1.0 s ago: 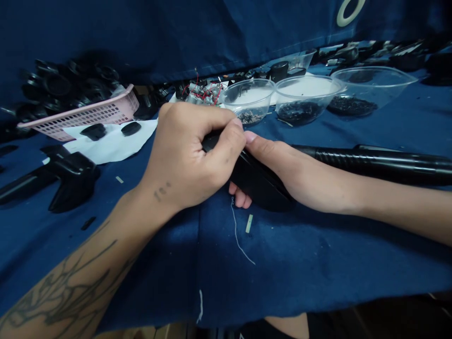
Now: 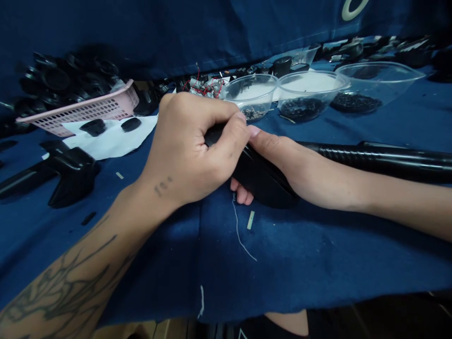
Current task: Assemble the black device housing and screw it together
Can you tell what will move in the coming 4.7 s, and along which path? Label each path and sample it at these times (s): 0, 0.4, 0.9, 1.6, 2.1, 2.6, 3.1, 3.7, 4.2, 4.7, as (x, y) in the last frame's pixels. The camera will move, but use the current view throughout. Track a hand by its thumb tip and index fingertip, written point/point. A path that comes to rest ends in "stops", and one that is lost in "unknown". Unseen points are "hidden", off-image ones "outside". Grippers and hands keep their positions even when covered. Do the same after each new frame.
black plastic device housing: (251, 169) (251, 170) (251, 171) (251, 171) (247, 172) (247, 168) (249, 172) (262, 183) (259, 177) (250, 161)
left hand: (244, 119)/(240, 157) (246, 122)/(242, 160) (247, 123)/(245, 160) (247, 123)/(227, 166) (244, 119)/(251, 151) (231, 119)/(250, 145) (244, 133)/(260, 154) (234, 138)/(253, 158) (239, 144)/(258, 153) (234, 134)/(254, 141)
right hand: (238, 126)/(234, 189) (241, 123)/(232, 185) (239, 123)/(236, 190) (241, 122)/(228, 181) (232, 135)/(247, 187) (236, 128)/(249, 183) (228, 145)/(241, 177) (237, 146)/(243, 187) (238, 140)/(246, 185) (238, 129)/(238, 173)

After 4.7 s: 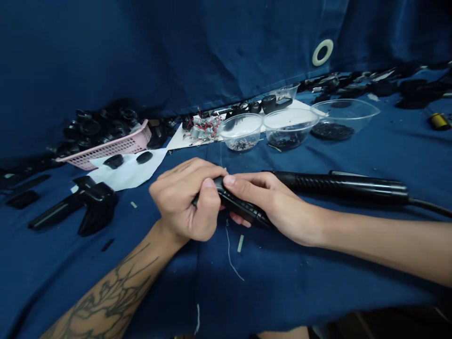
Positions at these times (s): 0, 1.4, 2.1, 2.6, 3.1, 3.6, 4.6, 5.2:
black plastic device housing: (232, 200) (216, 178) (214, 199) (217, 193) (214, 176) (192, 162) (200, 168) (200, 167)
black corded electric screwdriver: (335, 186) (335, 186) (335, 186) (335, 186) (335, 186) (335, 186) outside outside
right hand: (220, 181)/(226, 206) (238, 171)/(224, 195) (221, 200)/(232, 225) (217, 218)/(231, 215) (228, 160)/(223, 202) (270, 147)/(267, 156) outside outside

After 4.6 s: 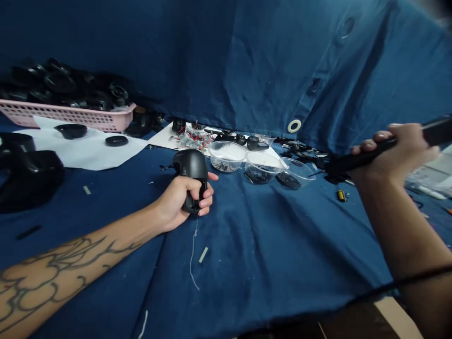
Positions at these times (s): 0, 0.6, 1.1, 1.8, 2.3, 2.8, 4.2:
black plastic device housing: (192, 177) (192, 177) (193, 177) (198, 184) (204, 194) (210, 196) (216, 205)
black corded electric screwdriver: (392, 148) (354, 142) (340, 147) (381, 142) (326, 158) (325, 163) (331, 174)
left hand: (201, 198)/(217, 179) (202, 197)/(216, 181) (201, 199)/(216, 182) (207, 202)/(226, 185) (213, 210)/(230, 194) (219, 215)/(235, 195) (218, 219)/(246, 215)
right hand: (379, 132)/(392, 130) (359, 124)/(351, 127) (339, 130)/(342, 131) (388, 119)/(389, 127) (293, 155)/(306, 151) (304, 155)/(309, 153) (342, 152)/(328, 151)

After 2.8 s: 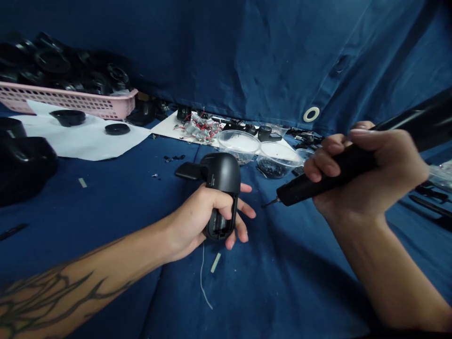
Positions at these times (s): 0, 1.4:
black plastic device housing: (222, 192) (229, 203)
black corded electric screwdriver: (374, 153) (377, 168)
left hand: (234, 216)/(250, 192) (235, 221)/(266, 215)
right hand: (353, 141)/(358, 138) (406, 137)/(397, 133)

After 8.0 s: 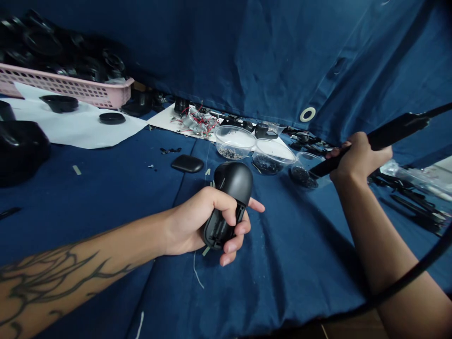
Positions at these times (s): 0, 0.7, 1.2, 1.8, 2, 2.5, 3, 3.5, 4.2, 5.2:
black plastic device housing: (230, 200) (231, 200) (229, 197) (228, 197) (228, 197) (228, 198) (217, 183) (217, 183) (221, 184) (226, 184)
black corded electric screwdriver: (387, 146) (380, 147) (368, 153) (342, 164) (342, 164) (336, 167) (328, 171) (318, 173) (316, 174) (314, 173)
left hand: (236, 221)/(264, 212) (238, 222)/(265, 213) (240, 216)/(260, 202) (237, 212)/(260, 203) (236, 213)/(261, 205) (236, 215)/(261, 213) (231, 200)/(247, 187) (233, 203)/(247, 189) (235, 207)/(249, 193) (237, 213)/(250, 196)

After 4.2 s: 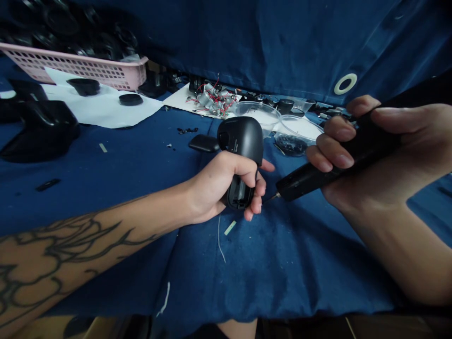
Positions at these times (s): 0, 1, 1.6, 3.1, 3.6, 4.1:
black plastic device housing: (242, 158) (247, 159) (250, 159) (254, 160) stops
black corded electric screwdriver: (373, 142) (370, 141) (366, 143) (362, 146) (360, 147) (358, 147)
left hand: (260, 184)/(275, 170) (262, 190)/(276, 173) (267, 191)/(279, 179) (268, 195)/(281, 186) stops
right hand: (389, 111)/(364, 115) (383, 111)/(361, 116) (375, 113)/(364, 111) (354, 119)/(365, 118) (355, 108)/(364, 116) (359, 113)/(363, 115)

